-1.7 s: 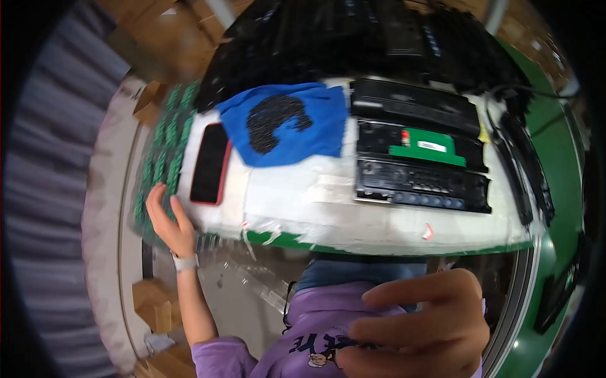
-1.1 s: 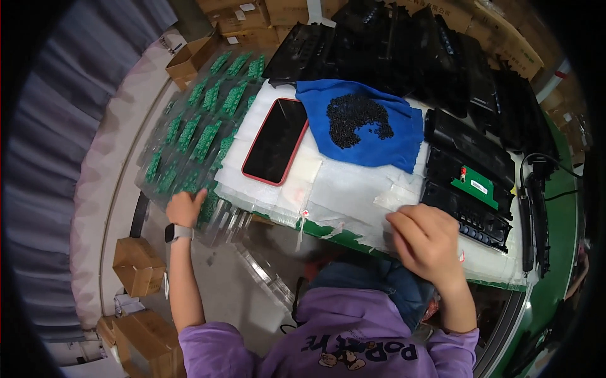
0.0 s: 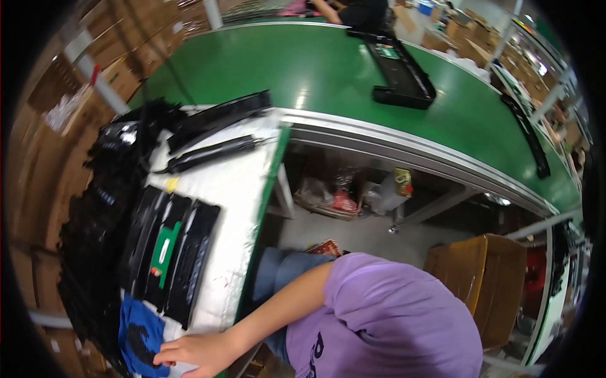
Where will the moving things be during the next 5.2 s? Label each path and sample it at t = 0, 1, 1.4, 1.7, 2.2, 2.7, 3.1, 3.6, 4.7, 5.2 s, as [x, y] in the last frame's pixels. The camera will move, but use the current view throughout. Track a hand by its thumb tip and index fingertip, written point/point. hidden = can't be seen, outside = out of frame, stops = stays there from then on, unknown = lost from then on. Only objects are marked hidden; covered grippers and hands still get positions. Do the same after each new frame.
left hand: outside [205, 288]/[166, 267] [206, 297]/[161, 274] [195, 286]/[185, 274] [200, 284]/[186, 272] [201, 286]/[186, 274] [200, 286]/[187, 274] [199, 289]/[187, 279] [198, 296]/[192, 286] [160, 284]/[159, 282]
right hand: [190, 377]/[171, 369] [219, 271]/[203, 260] [215, 270]/[201, 263] [214, 275]/[202, 269] [210, 274]/[201, 269] [209, 277]/[202, 270] [218, 273]/[205, 264] [216, 272]/[204, 265] [204, 267]/[191, 260] [185, 246]/[182, 236]

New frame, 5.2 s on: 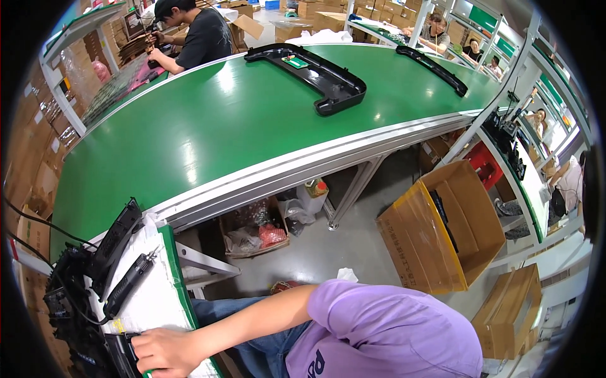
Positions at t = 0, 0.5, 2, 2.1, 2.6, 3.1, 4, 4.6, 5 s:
right hand: [161, 377]/[153, 371] [152, 351]/[150, 353] [160, 336]/[154, 341] [165, 335]/[159, 342] [166, 339]/[160, 343] [160, 340]/[156, 339] [154, 350]/[155, 350] [416, 88]/[430, 79] [469, 87]/[482, 84]

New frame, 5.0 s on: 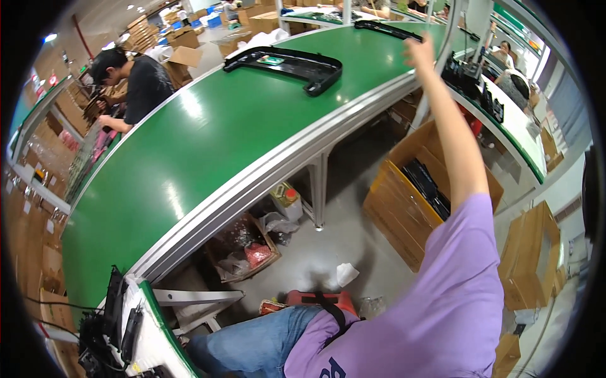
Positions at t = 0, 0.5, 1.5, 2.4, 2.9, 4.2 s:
black electric screwdriver: [131, 333] [131, 333] [131, 333] [131, 333] [131, 333] outside
right hand: [402, 42]/[418, 34] [169, 305]/[145, 301] outside outside/[163, 377] [152, 372]/[146, 367] outside

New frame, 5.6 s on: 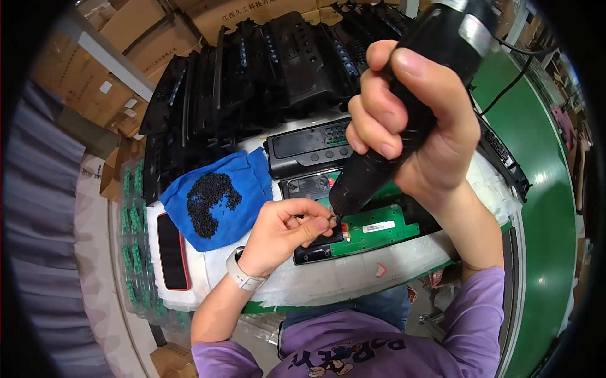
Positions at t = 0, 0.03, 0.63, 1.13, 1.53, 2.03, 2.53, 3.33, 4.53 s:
black electric screwdriver: [412, 104] [411, 107] [415, 115] [376, 122] [423, 125] [437, 148] [430, 151] [432, 151] [444, 162]
left hand: [324, 218]/[329, 215] [326, 220]/[330, 217] [300, 194]/[304, 189] [300, 187]/[307, 187] [296, 187]/[305, 194] [323, 218]/[326, 216] [325, 225]/[332, 224] [278, 186]/[292, 184] [318, 215]/[324, 218]
right hand: [409, 47]/[362, 54] [403, 48]/[360, 57] [370, 134]/[362, 113] [315, 175]/[328, 154] [363, 161]/[362, 129] [501, 121]/[445, 103] [484, 107]/[427, 99] [377, 203]/[374, 164] [513, 159]/[467, 120]

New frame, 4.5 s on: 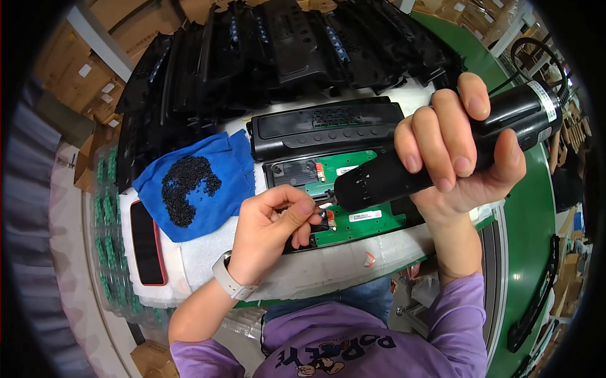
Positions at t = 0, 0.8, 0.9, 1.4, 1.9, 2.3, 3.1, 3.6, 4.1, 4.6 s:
black electric screwdriver: [450, 146] [442, 138] [441, 134] [433, 91] [401, 76] [438, 91] [450, 138] [449, 85] [445, 83] [427, 89]
left hand: [308, 201]/[313, 205] [313, 210]/[321, 213] [308, 201]/[313, 194] [268, 173]/[282, 170] [274, 174]/[288, 185] [286, 180]/[292, 193] [312, 204]/[314, 208] [260, 169]/[272, 163] [253, 161]/[264, 166] [276, 168]/[282, 180]
right hand: [521, 146]/[480, 106] [491, 103]/[452, 83] [486, 91]/[449, 76] [400, 87]/[390, 76] [349, 81]/[358, 96] [401, 95]/[385, 80] [498, 114]/[451, 93] [409, 82]/[408, 91] [406, 78]/[405, 90] [381, 98]/[387, 102]

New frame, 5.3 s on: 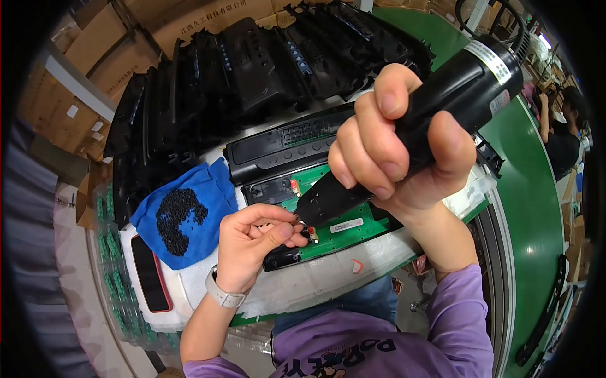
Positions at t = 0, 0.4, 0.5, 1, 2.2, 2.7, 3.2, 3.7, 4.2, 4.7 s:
black electric screwdriver: [417, 128] [421, 107] [430, 96] [399, 107] [410, 141] [317, 147] [303, 175] [338, 162] [383, 155] [394, 149]
left hand: [288, 224]/[292, 216] [272, 211]/[277, 199] [249, 196]/[259, 187] [238, 186]/[254, 189] [293, 224]/[296, 225] [220, 193]/[229, 185] [229, 188]/[238, 189] [248, 190]/[255, 196] [271, 210]/[272, 214] [257, 210]/[277, 209]
right hand: [462, 114]/[385, 102] [417, 99]/[375, 94] [384, 118]/[368, 102] [340, 137]/[347, 124] [471, 122]/[407, 103] [253, 191]/[264, 161] [242, 219]/[245, 190] [279, 209]/[275, 159] [463, 115]/[398, 94] [466, 126]/[402, 105]

